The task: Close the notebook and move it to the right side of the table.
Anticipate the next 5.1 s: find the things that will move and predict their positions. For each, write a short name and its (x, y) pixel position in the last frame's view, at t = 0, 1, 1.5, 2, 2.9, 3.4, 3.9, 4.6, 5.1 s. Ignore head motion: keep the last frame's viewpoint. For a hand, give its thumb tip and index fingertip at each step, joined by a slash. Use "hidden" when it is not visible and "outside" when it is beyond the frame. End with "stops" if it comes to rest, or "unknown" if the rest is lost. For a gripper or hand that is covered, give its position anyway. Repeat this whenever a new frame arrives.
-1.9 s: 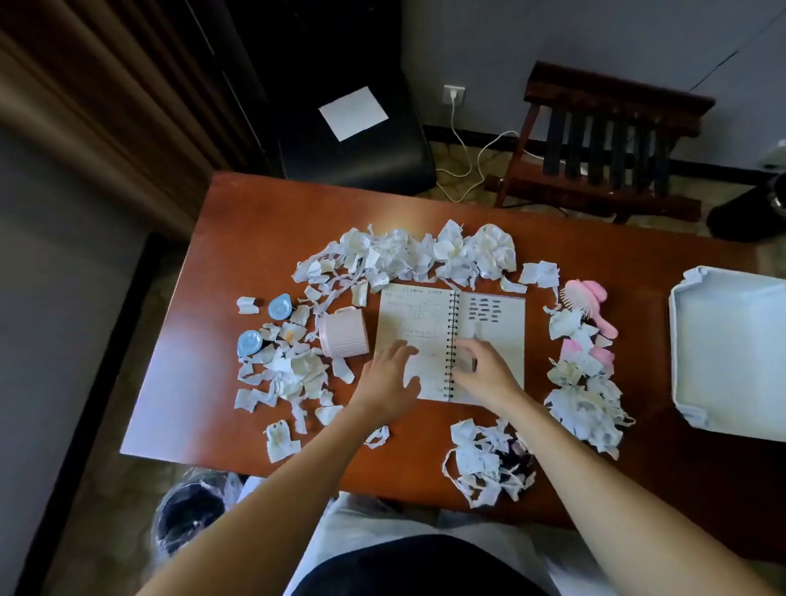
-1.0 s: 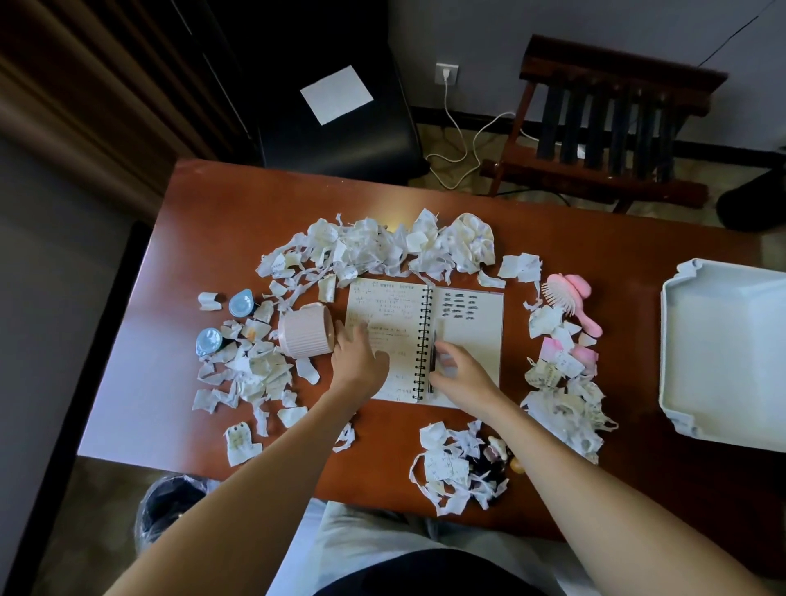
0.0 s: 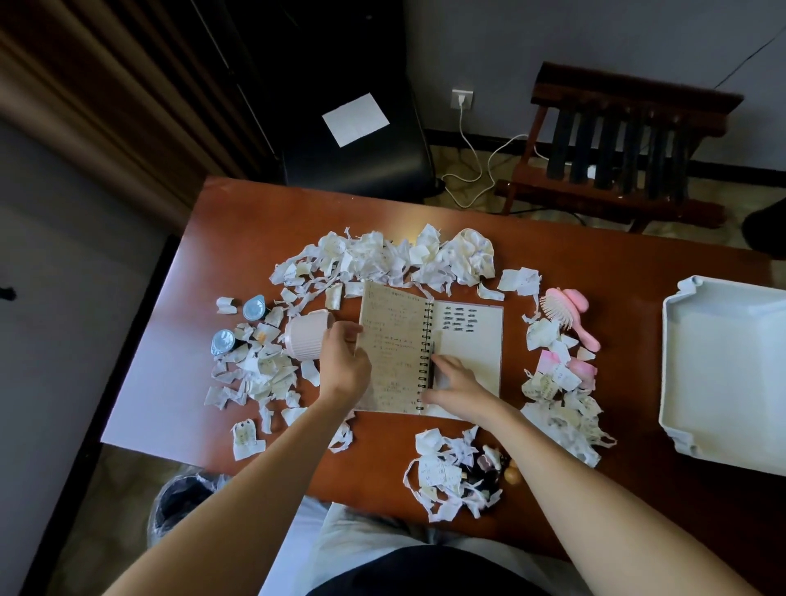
spiral notebook: (429, 353) (456, 361) (458, 361) (456, 360) (471, 366) (596, 404) (702, 504) (653, 454) (626, 462)
left hand: (353, 348)/(363, 332) (455, 349)/(444, 334) (427, 367)/(430, 350) (426, 373)/(413, 355) (447, 380)/(438, 361) (564, 408)/(546, 377) (656, 465)/(650, 441) (590, 404)/(586, 410) (541, 355)/(548, 374)
right hand: (421, 397)/(426, 354) (466, 356)/(451, 352) (483, 364)/(475, 355) (484, 369)/(477, 360) (508, 375)/(510, 358) (638, 422)/(649, 404) (762, 528)/(775, 504) (718, 460)/(724, 441) (684, 445)/(681, 430)

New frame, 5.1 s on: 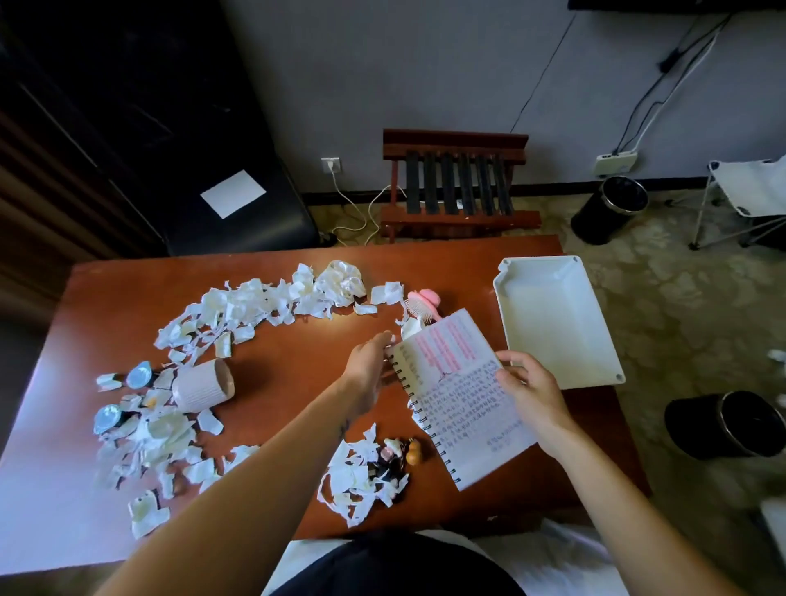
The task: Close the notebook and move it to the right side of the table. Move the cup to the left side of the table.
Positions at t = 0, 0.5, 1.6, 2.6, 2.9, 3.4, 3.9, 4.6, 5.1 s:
spiral notebook: (463, 397) (462, 400) (574, 483) (571, 449) (566, 444) (561, 434) (565, 421) stops
left hand: (389, 336)/(398, 349) (383, 339)/(391, 345) (542, 453)/(538, 439) (560, 442)/(550, 431) (557, 439)/(549, 428) (544, 423)/(541, 416) (518, 411)/(514, 398) (361, 384)/(353, 364) (236, 404)/(232, 379)
right hand: (499, 371)/(492, 360) (497, 372)/(492, 361) (627, 487)/(625, 475) (597, 449)/(612, 434) (580, 444)/(610, 426) (571, 433)/(597, 412) (543, 423)/(568, 399) (397, 379)/(399, 349) (275, 385)/(275, 351)

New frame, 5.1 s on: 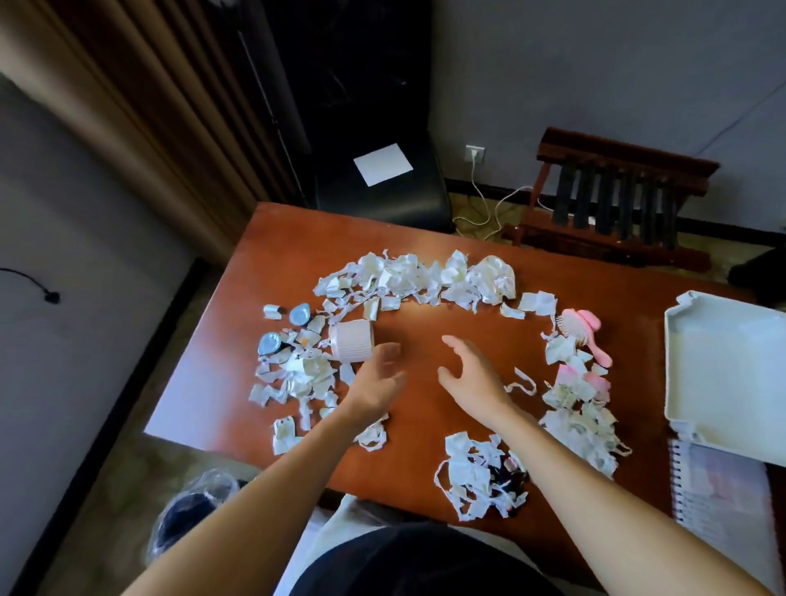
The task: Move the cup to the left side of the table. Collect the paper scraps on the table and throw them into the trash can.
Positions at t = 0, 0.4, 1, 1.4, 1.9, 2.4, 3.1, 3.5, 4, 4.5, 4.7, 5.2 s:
pink ribbed cup: (351, 340) (351, 340) (360, 341) (353, 332) (299, 300) (236, 304) (226, 314) stops
left hand: (404, 373)/(399, 347) (343, 348)/(342, 321) (355, 355)/(363, 313) (357, 340)/(347, 304) (296, 308)/(276, 273) (232, 311)/(208, 280) (226, 317)/(202, 299) (226, 329)/(200, 305) (223, 343)/(187, 309) (250, 381)/(227, 350) (271, 392)/(254, 362) (292, 396)/(276, 368)
right hand: (440, 366)/(443, 334) (380, 351)/(384, 321) (375, 340)/(380, 316) (371, 327)/(376, 303) (302, 282)/(307, 274) (236, 289)/(229, 275) (227, 305)/(213, 292) (229, 310)/(215, 296) (242, 318)/(235, 298) (285, 356)/(270, 333) (296, 368)/(283, 347) (296, 375)/(281, 353)

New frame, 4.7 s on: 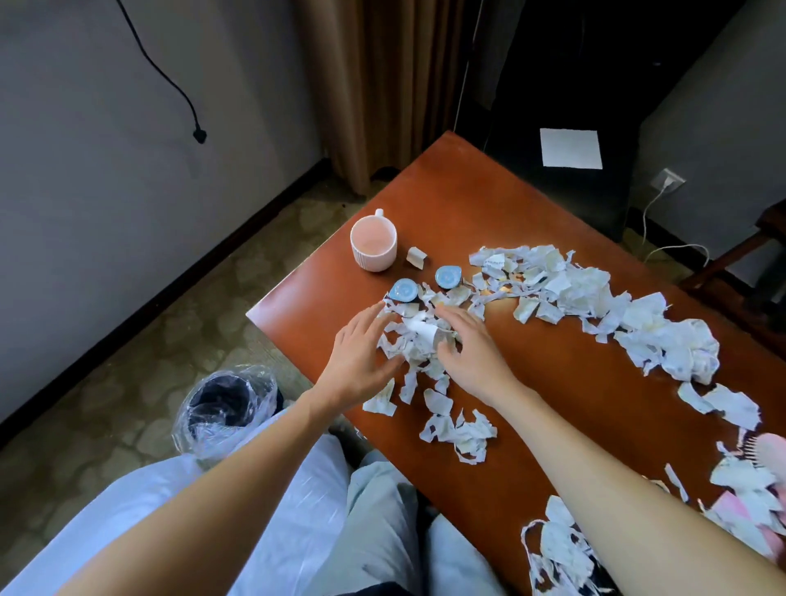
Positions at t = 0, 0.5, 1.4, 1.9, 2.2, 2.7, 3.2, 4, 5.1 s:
bunch of white paper scraps: (395, 350) (395, 350) (395, 350) (402, 345) (401, 347) (401, 347) (403, 350) (408, 356) (399, 375)
bunch of white paper scraps: (425, 340) (425, 340) (425, 340) (446, 347) (449, 347) (450, 341) (447, 336) (454, 340) (450, 352)
left hand: (404, 353)/(398, 311) (413, 364)/(408, 325) (424, 378)/(430, 342) (421, 366)/(425, 342) (421, 368)/(428, 333) (419, 364)/(423, 346) (416, 362)/(421, 337) (420, 365)/(415, 351) (410, 376)/(396, 386)
right hand: (441, 341)/(433, 309) (426, 344)/(419, 312) (418, 427)/(438, 365) (438, 369)/(452, 334) (445, 362)/(452, 328) (441, 366)/(446, 339) (439, 363)/(441, 330) (452, 362)/(460, 357) (446, 371)/(455, 375)

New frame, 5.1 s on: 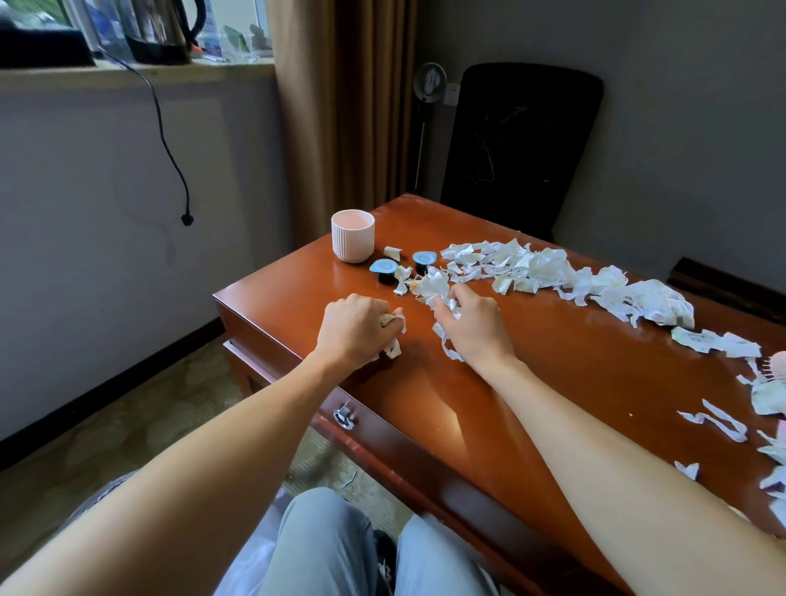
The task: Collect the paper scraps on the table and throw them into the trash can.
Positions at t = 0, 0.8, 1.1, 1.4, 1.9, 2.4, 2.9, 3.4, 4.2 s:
bunch of white paper scraps: (387, 332) (219, 367) (136, 411) (80, 464) (49, 498) (70, 507) (91, 511) (98, 514) (149, 536)
bunch of white paper scraps: (438, 305) (287, 330) (201, 372) (151, 420) (102, 453) (118, 464) (133, 475) (139, 486) (164, 524)
left hand: (401, 308)/(385, 330) (218, 345)/(198, 378) (128, 393)/(103, 434) (63, 447)/(34, 494) (19, 489)/(10, 526) (40, 497)/(39, 528) (66, 499)/(60, 526) (81, 497)/(84, 518) (104, 507)/(109, 507)
right hand: (439, 298)/(449, 309) (274, 334)/(290, 345) (178, 382)/(197, 388) (120, 430)/(141, 436) (73, 463)/(92, 472) (95, 469)/(106, 481) (112, 476)/(122, 484) (114, 485)/(123, 491) (130, 503)/(123, 514)

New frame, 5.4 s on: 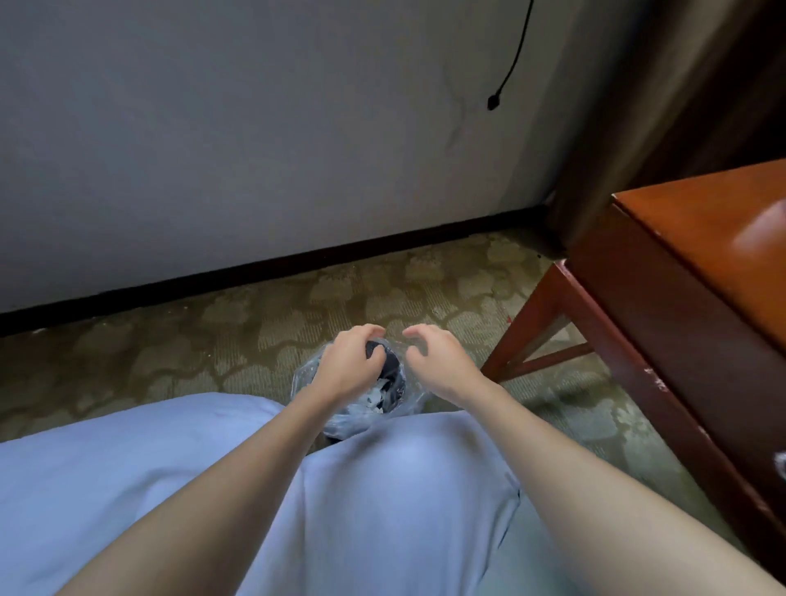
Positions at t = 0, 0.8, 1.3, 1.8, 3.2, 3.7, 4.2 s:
left hand: (379, 347)/(386, 332) (540, 355)/(550, 318) outside outside outside outside outside
right hand: (412, 348)/(403, 332) (621, 391)/(604, 332) outside outside outside outside outside

